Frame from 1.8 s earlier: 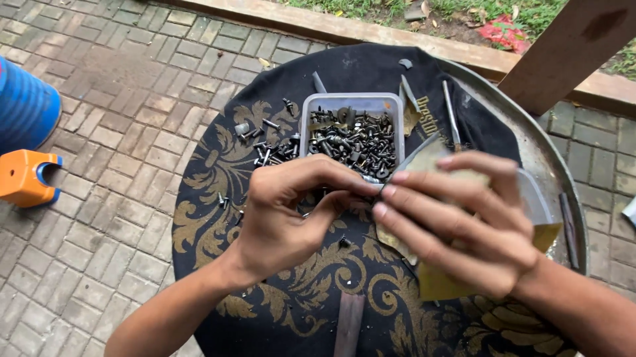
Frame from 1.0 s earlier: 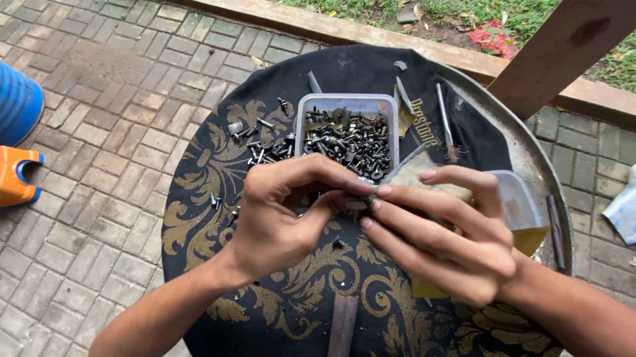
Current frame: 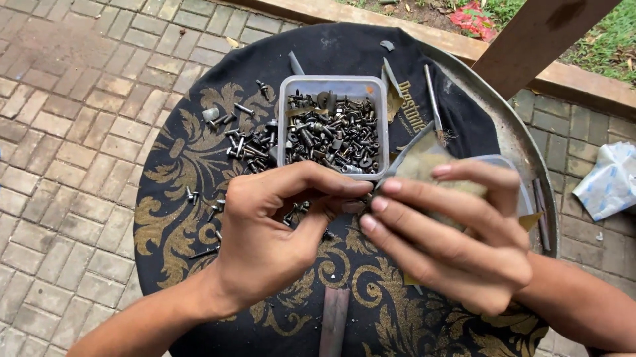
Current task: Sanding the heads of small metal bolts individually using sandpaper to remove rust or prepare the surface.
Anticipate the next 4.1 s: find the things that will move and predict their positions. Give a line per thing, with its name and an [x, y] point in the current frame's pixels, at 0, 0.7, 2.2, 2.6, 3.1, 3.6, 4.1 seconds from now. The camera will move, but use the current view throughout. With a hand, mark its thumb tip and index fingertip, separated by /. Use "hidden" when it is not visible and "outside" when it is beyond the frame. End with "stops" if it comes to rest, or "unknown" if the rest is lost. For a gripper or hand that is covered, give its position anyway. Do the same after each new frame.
folded worn sandpaper: [431, 185] [429, 188] [433, 182] [441, 173] [438, 174] [450, 175] [435, 189]
left hand: [339, 194]/[362, 190] [338, 199]/[359, 194] [361, 209]/[365, 203] [363, 203]/[362, 182] [371, 214]/[366, 189] [360, 200]/[375, 196] [352, 195]/[372, 187]
right hand: [375, 220]/[361, 227] [379, 232]/[361, 226] [396, 236]/[373, 223] [424, 213]/[395, 197] [403, 226]/[380, 210] [400, 215]/[379, 211] [382, 232]/[363, 231]

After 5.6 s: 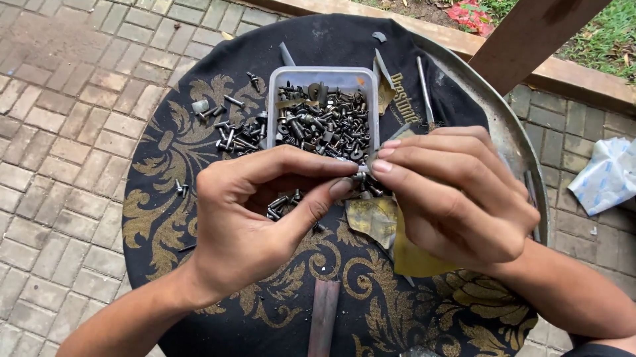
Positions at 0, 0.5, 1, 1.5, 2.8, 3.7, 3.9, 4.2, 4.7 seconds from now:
small metal bolt: [358, 178] [358, 181] [357, 182] [361, 189] [356, 194] [359, 177] [355, 171] [354, 173] [351, 190]
folded worn sandpaper: [411, 164] [404, 163] [428, 153] [442, 159] [413, 171] [413, 169] [408, 167] [408, 164] [404, 171]
left hand: [348, 189]/[350, 167] [357, 199]/[357, 170] [346, 193]/[357, 174] [352, 206]/[355, 185] [354, 208]/[359, 191] [346, 187]/[353, 177] [347, 196]/[352, 170] [344, 186]/[350, 165] [344, 188]/[342, 180]
right hand: [394, 173]/[379, 168] [379, 189]/[368, 179] [386, 197]/[367, 191] [387, 211]/[366, 205] [367, 230]/[357, 220] [389, 186]/[391, 176] [377, 185]/[379, 180] [381, 186]/[386, 179] [388, 220]/[374, 203]

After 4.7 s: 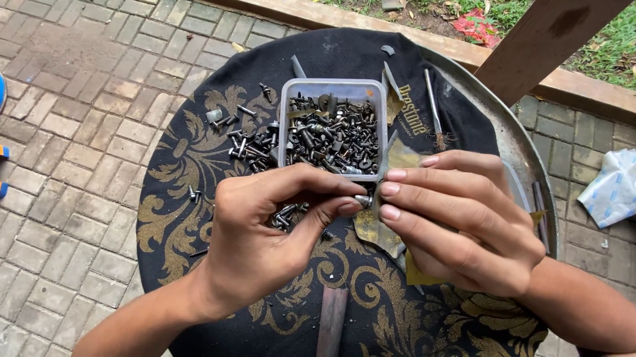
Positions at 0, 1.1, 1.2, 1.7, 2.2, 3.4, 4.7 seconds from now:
small metal bolt: [364, 200] [365, 212] [365, 212] [365, 210] [363, 212] [365, 222] [366, 187]
folded worn sandpaper: [415, 183] [421, 194] [423, 193] [428, 181] [434, 180] [431, 187] [421, 181]
left hand: [356, 199]/[355, 191] [359, 214]/[355, 214] [359, 215]/[355, 216] [358, 213]/[354, 214] [357, 214]/[351, 214] [362, 224]/[359, 234] [357, 197]/[366, 182]
right hand: [400, 230]/[385, 213] [371, 236]/[366, 239] [373, 238]/[367, 237] [382, 226]/[370, 225] [398, 230]/[377, 221] [384, 234]/[368, 245] [429, 177]/[426, 168]

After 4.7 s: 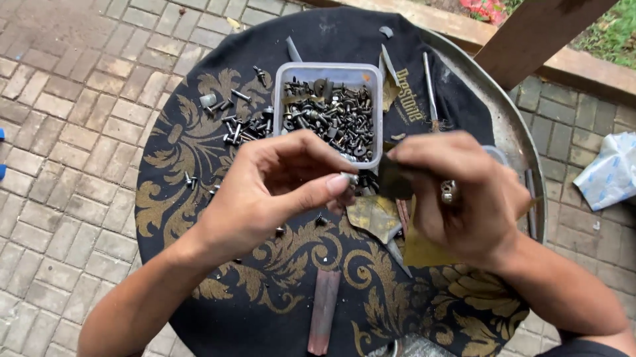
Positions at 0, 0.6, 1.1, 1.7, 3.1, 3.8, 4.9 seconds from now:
small metal bolt: [353, 179] [350, 216] [334, 205] [317, 185] [325, 212] [324, 212] [327, 219]
folded worn sandpaper: [407, 173] [391, 182] [373, 191] [371, 180] [359, 210] [367, 205] [361, 221]
left hand: [343, 189]/[354, 174] [352, 228]/[337, 218] [341, 220]/[324, 191] [322, 200]/[306, 197] [326, 218]/[315, 212] [326, 225]/[308, 210] [327, 220]/[316, 216]
right hand: [416, 169]/[413, 160] [360, 173]/[366, 158] [354, 188]/[345, 179] [348, 186]/[351, 162] [353, 235]/[335, 229] [367, 226]/[342, 224] [335, 255]/[343, 261]

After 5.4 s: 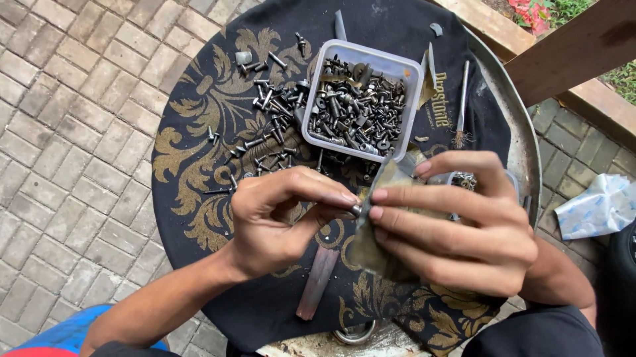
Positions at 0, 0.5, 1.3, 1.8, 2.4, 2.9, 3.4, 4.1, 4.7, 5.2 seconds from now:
small metal bolt: [356, 210] [358, 207] [358, 201] [353, 197] [393, 107] [379, 132] [377, 156] [378, 166] stops
folded worn sandpaper: [399, 218] [395, 222] [388, 219] [393, 226] [447, 184] [449, 179] [418, 178] [413, 203] [419, 195] [421, 209]
left hand: [349, 206]/[346, 202] [351, 215]/[346, 198] [350, 211]/[346, 191] [347, 203]/[344, 188] [388, 123]/[384, 101] [378, 149]/[385, 129] [376, 166]/[378, 146] [374, 171]/[376, 161] [377, 166]/[382, 164] [378, 171]/[380, 168]
right hand: [385, 240]/[380, 246] [385, 245]/[370, 237] [388, 249]/[364, 238] [394, 247]/[366, 226] [507, 212]/[408, 161] [447, 221]/[426, 150] [419, 200]/[391, 164] [396, 205]/[390, 181] [411, 202]/[395, 179] [404, 203]/[399, 195]

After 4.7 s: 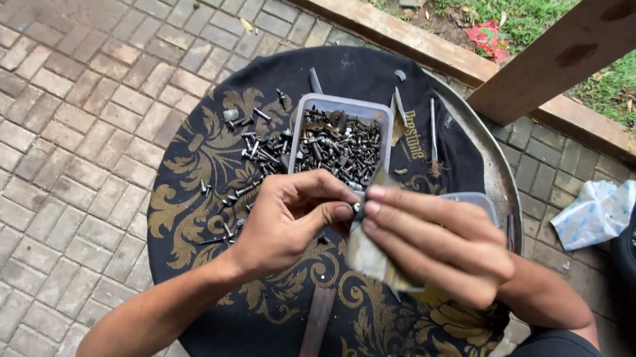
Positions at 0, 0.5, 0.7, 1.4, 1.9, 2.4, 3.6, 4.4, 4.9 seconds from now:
small metal bolt: [357, 207] [355, 209] [353, 212] [349, 210] [353, 226] [351, 230] [356, 250] [354, 251] [354, 256]
folded worn sandpaper: [390, 236] [393, 249] [398, 250] [393, 232] [399, 195] [383, 301] [391, 298] [383, 318] [385, 306]
left hand: [354, 210]/[359, 207] [356, 214]/[358, 211] [353, 217]/[356, 214] [349, 227]/[348, 207] [347, 238]/[351, 222] [344, 245]/[346, 234] [349, 260]/[353, 252] stops
right hand: [384, 243]/[368, 223] [377, 245]/[372, 238] [381, 253]/[375, 234] [384, 221]/[365, 210] [393, 222]/[377, 173] [371, 313]/[359, 278] [385, 301]/[366, 273] [374, 331]/[355, 299] [380, 313]/[361, 284]

